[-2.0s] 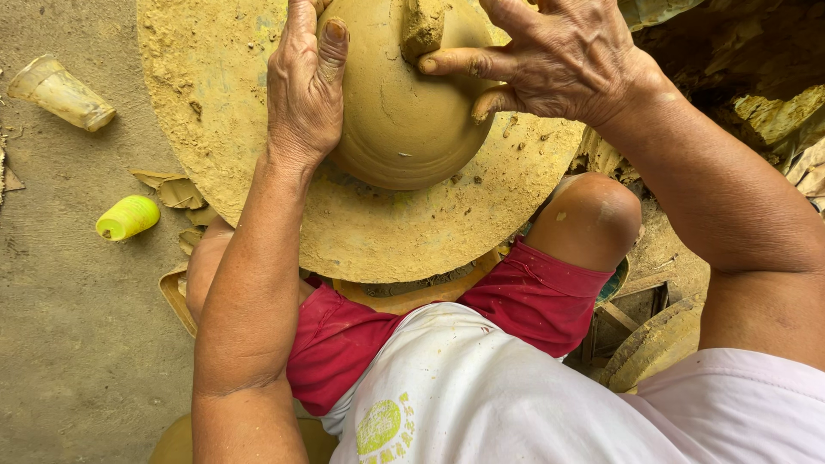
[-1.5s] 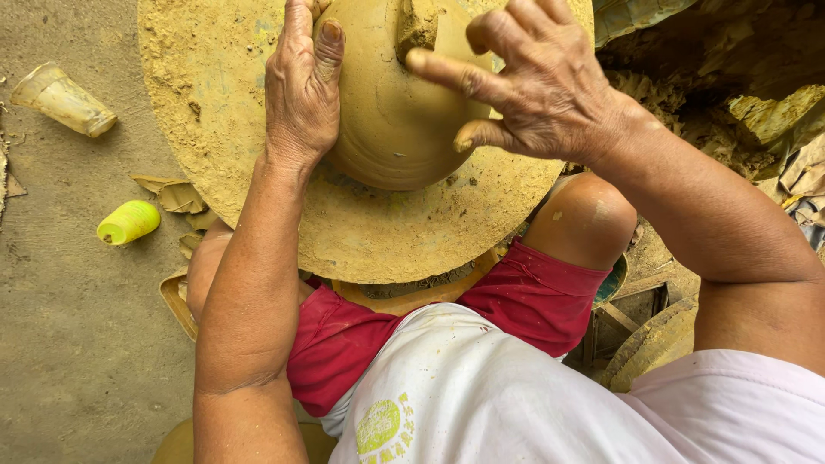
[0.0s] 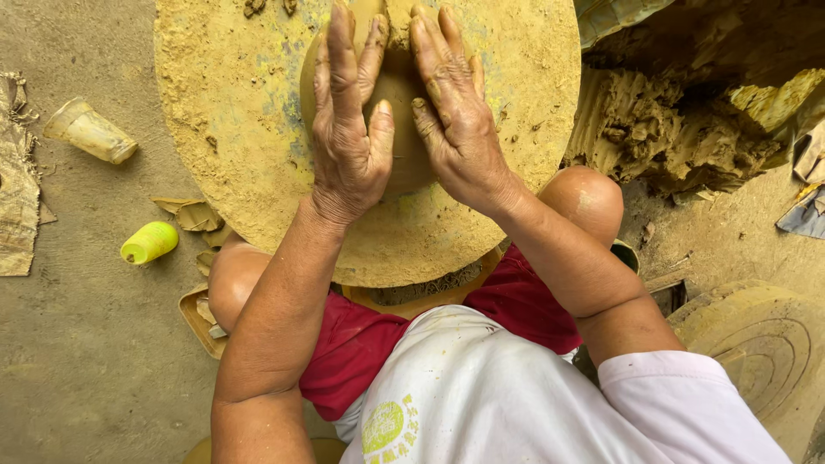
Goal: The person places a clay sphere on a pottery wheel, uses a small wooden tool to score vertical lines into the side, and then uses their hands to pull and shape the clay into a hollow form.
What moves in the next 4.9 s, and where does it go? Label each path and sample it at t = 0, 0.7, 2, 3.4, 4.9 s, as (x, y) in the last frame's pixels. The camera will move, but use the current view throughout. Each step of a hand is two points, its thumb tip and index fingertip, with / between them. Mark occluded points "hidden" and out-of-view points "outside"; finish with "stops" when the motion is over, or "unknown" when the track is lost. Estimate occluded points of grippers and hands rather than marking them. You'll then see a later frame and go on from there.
left hand: (379, 99)/(329, 41) (369, 86)/(350, 32) (388, 89)/(370, 29) (380, 108)/(321, 49) unknown
right hand: (418, 103)/(423, 41) (428, 80)/(428, 24) (438, 64)/(428, 22) (430, 80)/(437, 56) unknown

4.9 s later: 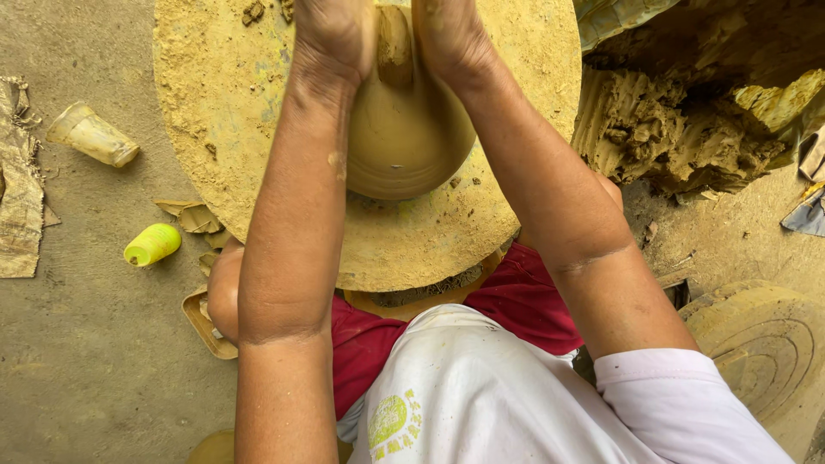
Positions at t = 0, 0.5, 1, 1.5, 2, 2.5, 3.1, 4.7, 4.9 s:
round pottery wheel: (367, 80) (367, 80) (367, 80) (375, 86) (373, 72) (374, 74) (360, 66) (343, 74) (343, 74)
rounded clay pot with ridge: (391, 108) (391, 108) (391, 108) (388, 99) (388, 105) (392, 109) (378, 105) (359, 99) (359, 99)

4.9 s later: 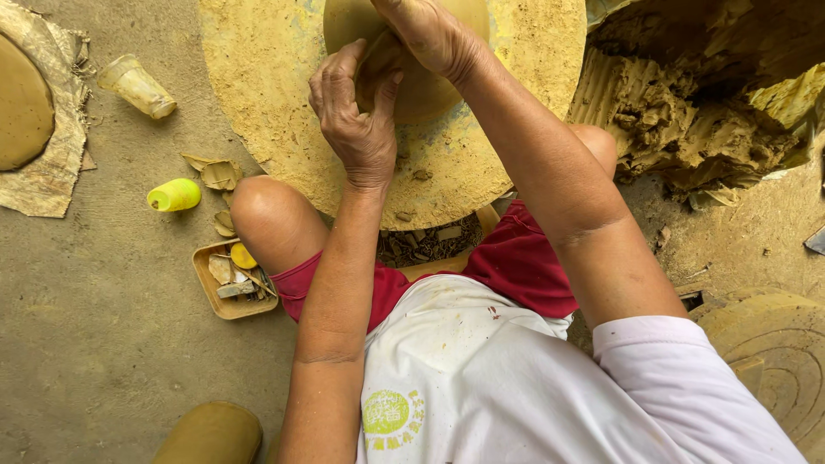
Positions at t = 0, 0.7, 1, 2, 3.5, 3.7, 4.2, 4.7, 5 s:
rounded clay pot with ridge: (405, 43) (405, 43) (405, 43) (405, 43) (397, 65) (409, 66) (412, 60) (405, 60) (398, 55)
left hand: (401, 71)/(364, 45) (393, 65)/(370, 45) (411, 69)/(350, 24) (405, 71)/(347, 32) (294, 145)/(242, 93) (304, 149)/(262, 94) (324, 167)/(293, 106) (367, 203)/(340, 143) (330, 167)/(288, 106)
right hand: outside/(384, 14) (357, 8)/(348, 28) (459, 27)/(446, 6) (435, 99)/(400, 24) (417, 106)/(412, 68) (398, 123)/(393, 89) (395, 116)/(416, 72) (406, 155)/(413, 133) (475, 55)/(452, 15)

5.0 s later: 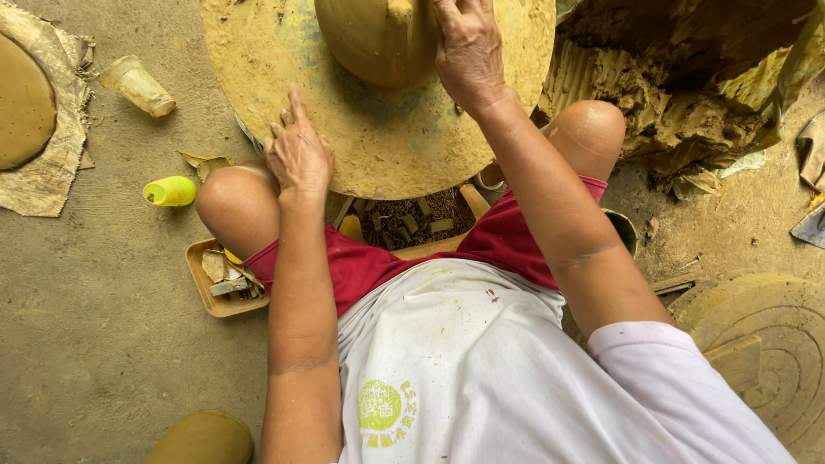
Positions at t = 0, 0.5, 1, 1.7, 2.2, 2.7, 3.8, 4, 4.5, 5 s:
left hand: (327, 136)/(288, 73) (345, 121)/(285, 62) (378, 155)/(336, 98) (317, 81)/(275, 56) (315, 90)/(272, 77) (332, 99)/(286, 86) (351, 105)/(305, 93) stops
right hand: (454, 19)/outside (455, 68)/(440, 16) (464, 59)/(462, 5) (474, 58)/(474, 37) (471, 32)/outside (479, 48)/(483, 12) (425, 43)/outside (408, 46)/outside (418, 46)/outside (488, 18)/(481, 4)

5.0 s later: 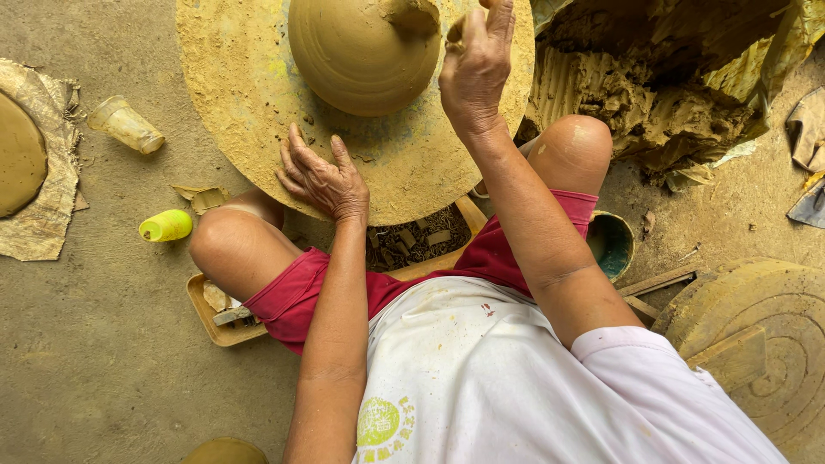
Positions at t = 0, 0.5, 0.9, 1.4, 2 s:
right hand: (462, 38)/(455, 27) (458, 53)/(452, 16) (460, 29)/outside (484, 56)/(460, 21) (462, 55)/(444, 0)

